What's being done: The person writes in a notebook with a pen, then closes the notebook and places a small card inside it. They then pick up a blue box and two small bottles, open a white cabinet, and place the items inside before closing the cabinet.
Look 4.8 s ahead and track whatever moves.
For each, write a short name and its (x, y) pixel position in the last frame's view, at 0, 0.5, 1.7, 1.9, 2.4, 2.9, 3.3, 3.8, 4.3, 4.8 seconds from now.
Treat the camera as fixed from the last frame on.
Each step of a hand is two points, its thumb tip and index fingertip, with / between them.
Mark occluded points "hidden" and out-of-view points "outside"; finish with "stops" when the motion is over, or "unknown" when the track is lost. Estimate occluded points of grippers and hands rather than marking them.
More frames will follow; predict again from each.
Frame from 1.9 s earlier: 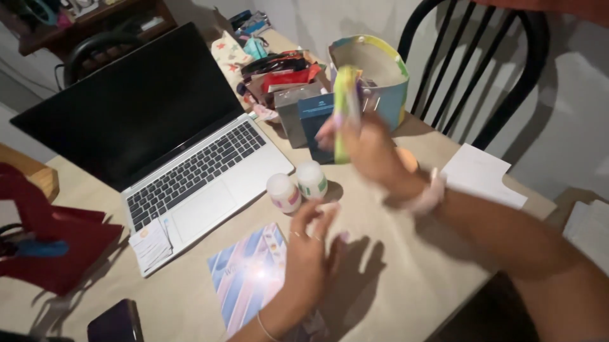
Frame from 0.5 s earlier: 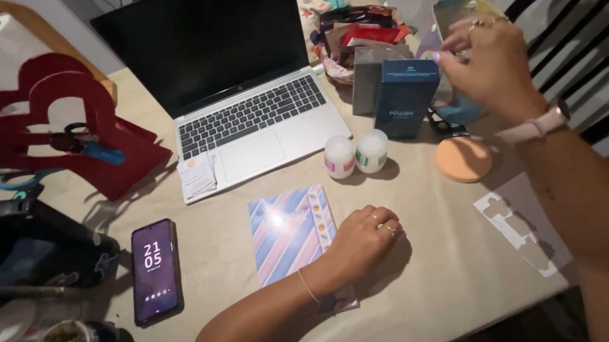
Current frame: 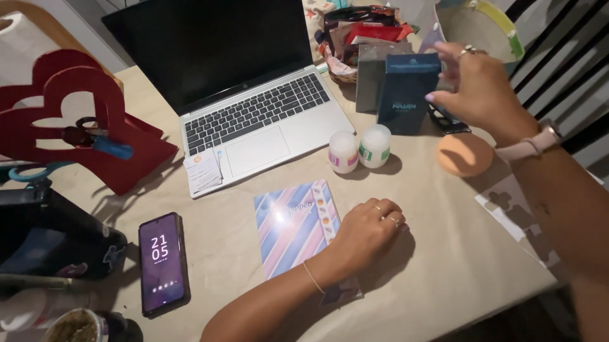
dark blue perfume box: (407, 95) (407, 97) (384, 94) (388, 91) (388, 91) (408, 75) (415, 75) (414, 83) (457, 113) (459, 232)
grey cellophane-wrapped box: (371, 76) (371, 76) (378, 54) (379, 51) (387, 55) (417, 16) (379, 56) (372, 57) (406, 69) (419, 172)
small white bottle with green label: (375, 146) (375, 146) (375, 146) (375, 146) (384, 141) (385, 140) (385, 144) (382, 149) (384, 152) (387, 154)
left hand: (403, 222)/(395, 222) (405, 222)/(398, 220) (372, 167)/(360, 121) (378, 166)/(370, 121) (390, 154)/(383, 121) (387, 153)/(382, 121) (385, 152)/(372, 134) (385, 151)/(372, 139) (376, 147)/(368, 145) (386, 148)/(386, 120)
right hand: (427, 99)/(434, 44) (412, 104)/(424, 54) (384, 114)/(424, 36) (383, 114)/(419, 40) (383, 117)/(410, 71) (400, 94)/(449, 40) (401, 96)/(453, 35) (401, 111)/(439, 42) (446, 146)/(457, 94) (456, 259)/(469, 174)

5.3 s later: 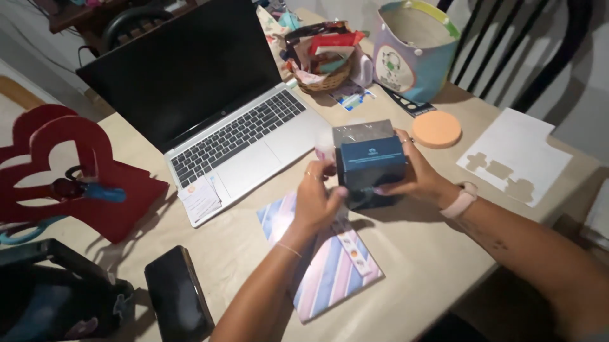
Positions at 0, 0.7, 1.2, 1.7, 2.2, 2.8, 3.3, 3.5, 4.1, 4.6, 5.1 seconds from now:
dark blue perfume box: (372, 173) (376, 169) (375, 169) (378, 169) (378, 170) (379, 170) (374, 165) (370, 165) (376, 164) (371, 163) (403, 185)
left hand: (345, 189)/(333, 165) (358, 193)/(341, 168) (356, 195)/(339, 166) (357, 196)/(341, 166) (357, 198)/(342, 167) (360, 194)/(345, 164) (360, 195)/(345, 159) (364, 196)/(345, 167) (370, 196)/(345, 159) (371, 199)/(347, 163) (400, 227)/(388, 189)
right hand: (371, 201)/(377, 132) (415, 174)/(404, 141) (396, 185)/(396, 149) (396, 192)/(391, 150) (392, 194)/(387, 150) (393, 194)/(386, 153) (390, 195)/(391, 159) (391, 190)/(395, 178) (388, 213)/(407, 160) (388, 206)/(401, 166) (410, 205)/(430, 169)

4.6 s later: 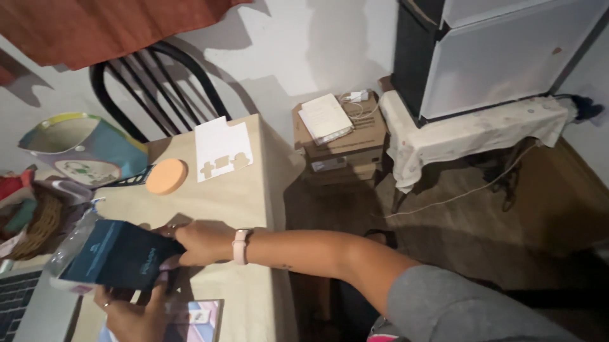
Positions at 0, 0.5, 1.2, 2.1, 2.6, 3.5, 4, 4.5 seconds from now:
dark blue perfume box: (122, 256) (149, 245) (420, 108) (497, 83) (505, 96) (542, 192) (484, 135) (551, 94)
white two-panel cabinet door: (509, 24) (509, 24) (509, 24) (515, 38) (517, 48) (322, 62) stops
left hand: (164, 275)/(110, 277) (187, 271)/(150, 258) (406, 163)/(380, 123) (494, 129)/(475, 113) (500, 138)/(474, 120) (532, 240)/(507, 197) (467, 174)/(445, 143) (372, 140)/(353, 128)
right hand: (163, 269)/(149, 231) (171, 251)/(162, 213) (409, 129)/(403, 106) (590, 58)/(583, 65) (575, 76)/(596, 70) (512, 172)/(499, 179) (467, 172)/(463, 139) (533, 120)/(534, 96)

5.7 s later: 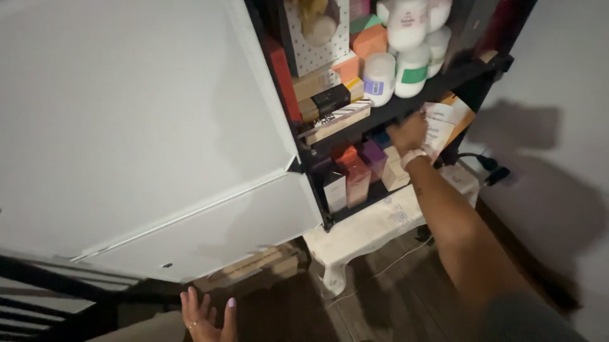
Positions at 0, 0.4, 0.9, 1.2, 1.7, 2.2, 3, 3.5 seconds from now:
left hand: (232, 303)/(190, 292) (237, 284)/(204, 269) (254, 305)/(243, 286) outside outside outside outside outside
right hand: (394, 127)/(405, 123) (385, 129)/(396, 120) (358, 213)/(356, 196) (307, 338)/(281, 287) outside outside outside outside

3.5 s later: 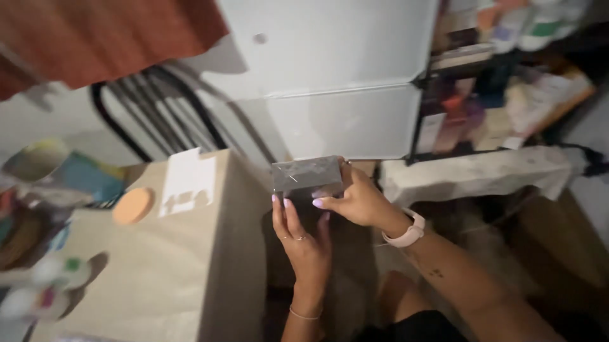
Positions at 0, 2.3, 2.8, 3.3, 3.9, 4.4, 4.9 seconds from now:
small white bottle with green label: (63, 271) (63, 271) (63, 271) (63, 271) (63, 271) (63, 271) (49, 256)
small white bottle with pink label: (34, 304) (34, 304) (34, 304) (34, 304) (34, 304) (34, 304) (33, 281)
right hand: (316, 201)/(317, 178) (527, 90)/(527, 92) (535, 75)/(541, 75) (484, 93)/(485, 86) (244, 221)/(222, 187) (70, 304)/(43, 265) (44, 287)/(37, 235)

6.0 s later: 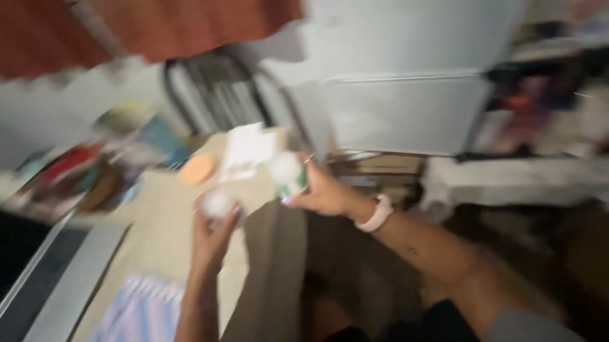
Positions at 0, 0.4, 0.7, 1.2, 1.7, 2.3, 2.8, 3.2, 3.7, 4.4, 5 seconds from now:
small white bottle with green label: (288, 177) (442, 131) (596, 48) outside outside outside outside outside outside outside hidden
small white bottle with pink label: (218, 208) (309, 168) (369, 168) (391, 159) (401, 157) (420, 154) (512, 108) outside outside outside outside
white two-panel cabinet door: (409, 66) (409, 66) (409, 66) (409, 66) (409, 66) (409, 66) (409, 66) (409, 66) (409, 66) (395, 54) (375, 69)
left hand: (239, 207)/(217, 192) (322, 175)/(298, 158) (378, 179)/(357, 157) (399, 173)/(380, 152) (407, 174)/(391, 155) (420, 177)/(406, 154) (497, 143)/(480, 114) (498, 152)/(484, 118) (458, 155)/(444, 125) (349, 92)/(328, 78) (304, 102)/(301, 103)
right hand: (284, 203)/(287, 154) (430, 150)/(440, 117) (581, 48)/(606, 39) outside outside outside (479, 141)/(484, 113) outside outside (509, 93)/(543, 47) (445, 169)/(451, 129)

